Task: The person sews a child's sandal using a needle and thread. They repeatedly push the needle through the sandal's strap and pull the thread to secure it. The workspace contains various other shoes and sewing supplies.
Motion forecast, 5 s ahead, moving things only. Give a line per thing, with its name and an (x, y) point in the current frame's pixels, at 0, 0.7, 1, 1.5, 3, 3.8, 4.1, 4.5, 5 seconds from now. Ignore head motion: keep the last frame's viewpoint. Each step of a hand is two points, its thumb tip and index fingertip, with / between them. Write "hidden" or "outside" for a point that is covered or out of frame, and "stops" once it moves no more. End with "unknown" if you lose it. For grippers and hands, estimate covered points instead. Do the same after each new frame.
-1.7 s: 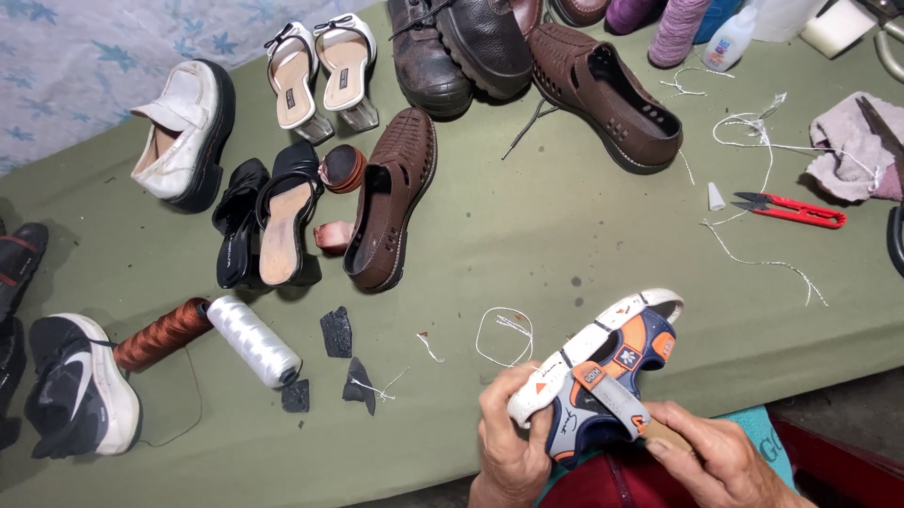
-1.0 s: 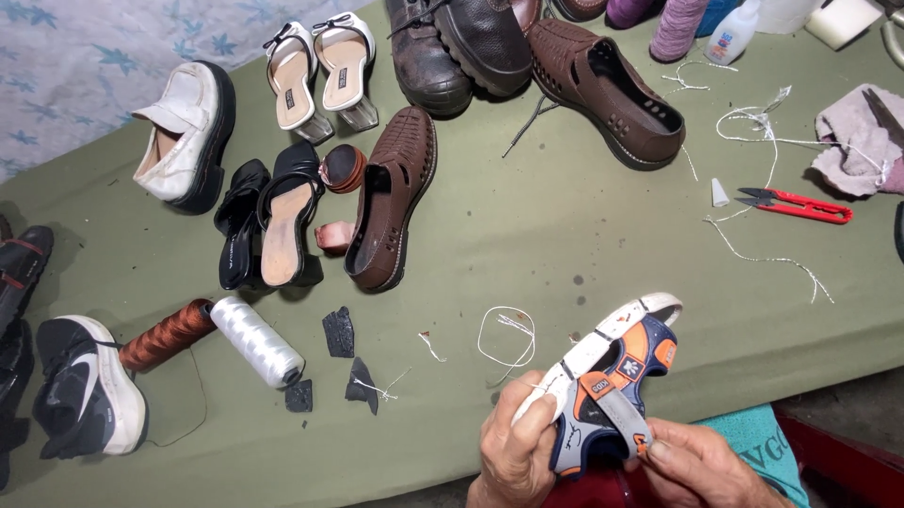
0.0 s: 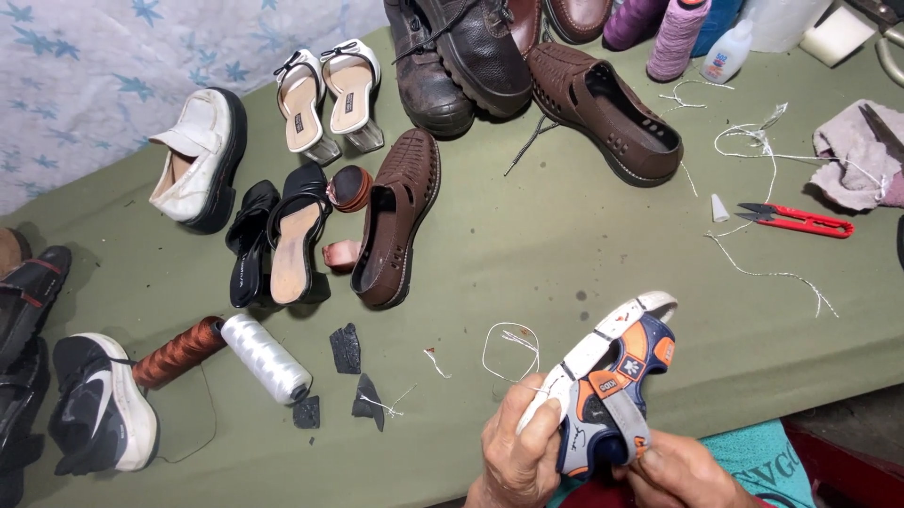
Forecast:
child's navy and orange sandal: (602, 384) (621, 407) (635, 411) (628, 394) (601, 361) (609, 366) (610, 368) (608, 368) (599, 358)
wooden-handled sewing awl: hidden (674, 468) (694, 471) (681, 460) (610, 379) (626, 388) (640, 394) (629, 393) (655, 401)
left hand: (546, 419)/(553, 405) (557, 447)/(560, 430) (562, 436)/(565, 428) (559, 423)/(564, 410) (547, 366)/(540, 353) (551, 372)/(547, 356) (557, 369)/(551, 356) (553, 375)/(549, 356) (544, 367)/(539, 353)
right hand: (637, 445)/(621, 479) (660, 461)/(615, 457) (677, 465)/(664, 428) (666, 454)/(638, 449) (618, 399)/(601, 367) (644, 413)/(622, 376) (651, 389)/(617, 384) (633, 404)/(630, 390) (667, 424)/(653, 384)

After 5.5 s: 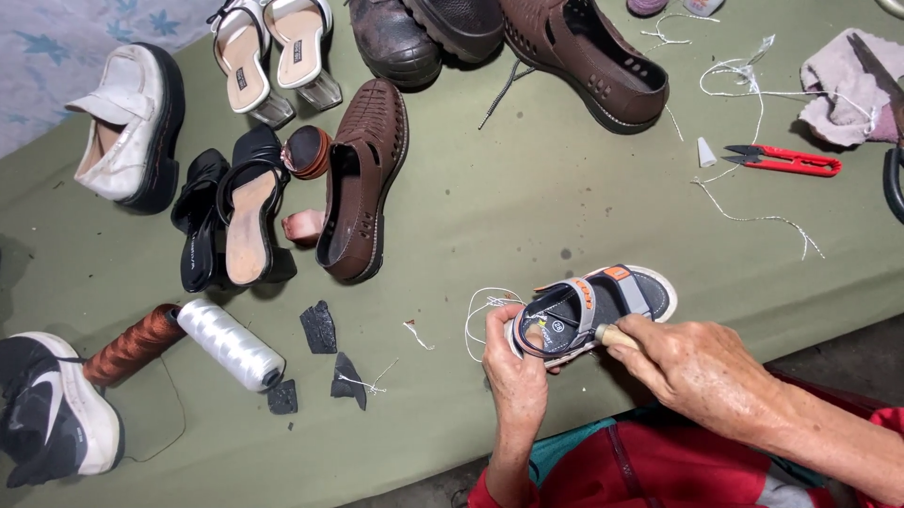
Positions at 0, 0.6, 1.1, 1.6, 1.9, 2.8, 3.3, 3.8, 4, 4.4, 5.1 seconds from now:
child's navy and orange sandal: (590, 313) (585, 314) (584, 339) (620, 364) (635, 371) (625, 342) (611, 352) (620, 364) (617, 359) (605, 357) (612, 365)
wooden-handled sewing awl: (613, 336) (611, 340) (635, 394) (668, 420) (667, 434) hidden hidden hidden hidden hidden hidden
left hand: (534, 332)/(528, 315) (542, 338)/(528, 319) (532, 375)/(529, 361) (554, 407)/(551, 393) (566, 412)/(569, 397) (560, 392)/(567, 379) (563, 378)/(558, 357) (568, 401)/(569, 371) (562, 396)/(567, 369) (553, 387)/(558, 374) (552, 394)/(564, 361)
right hand: (613, 349)/(636, 351) (613, 356)/(637, 356) (629, 396)/(622, 370) (647, 416)/(640, 391) (650, 422)/(639, 427) (633, 401)/(626, 362) (644, 391)/(647, 377) (631, 410)/(670, 442) (632, 410)/(630, 426) (619, 397)/(628, 422) (637, 402)/(670, 404)

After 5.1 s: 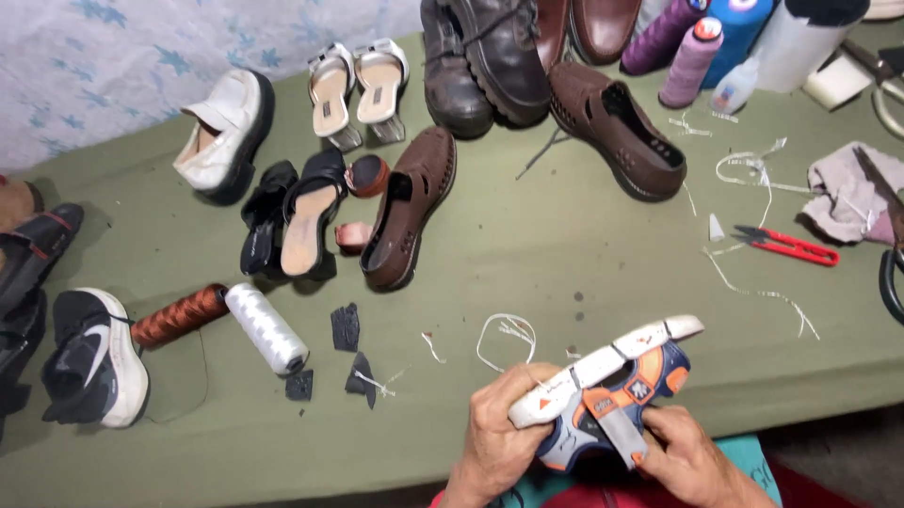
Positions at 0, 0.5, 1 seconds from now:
right hand: (628, 447)/(659, 455) (628, 437)/(602, 397) (605, 458)/(633, 483)

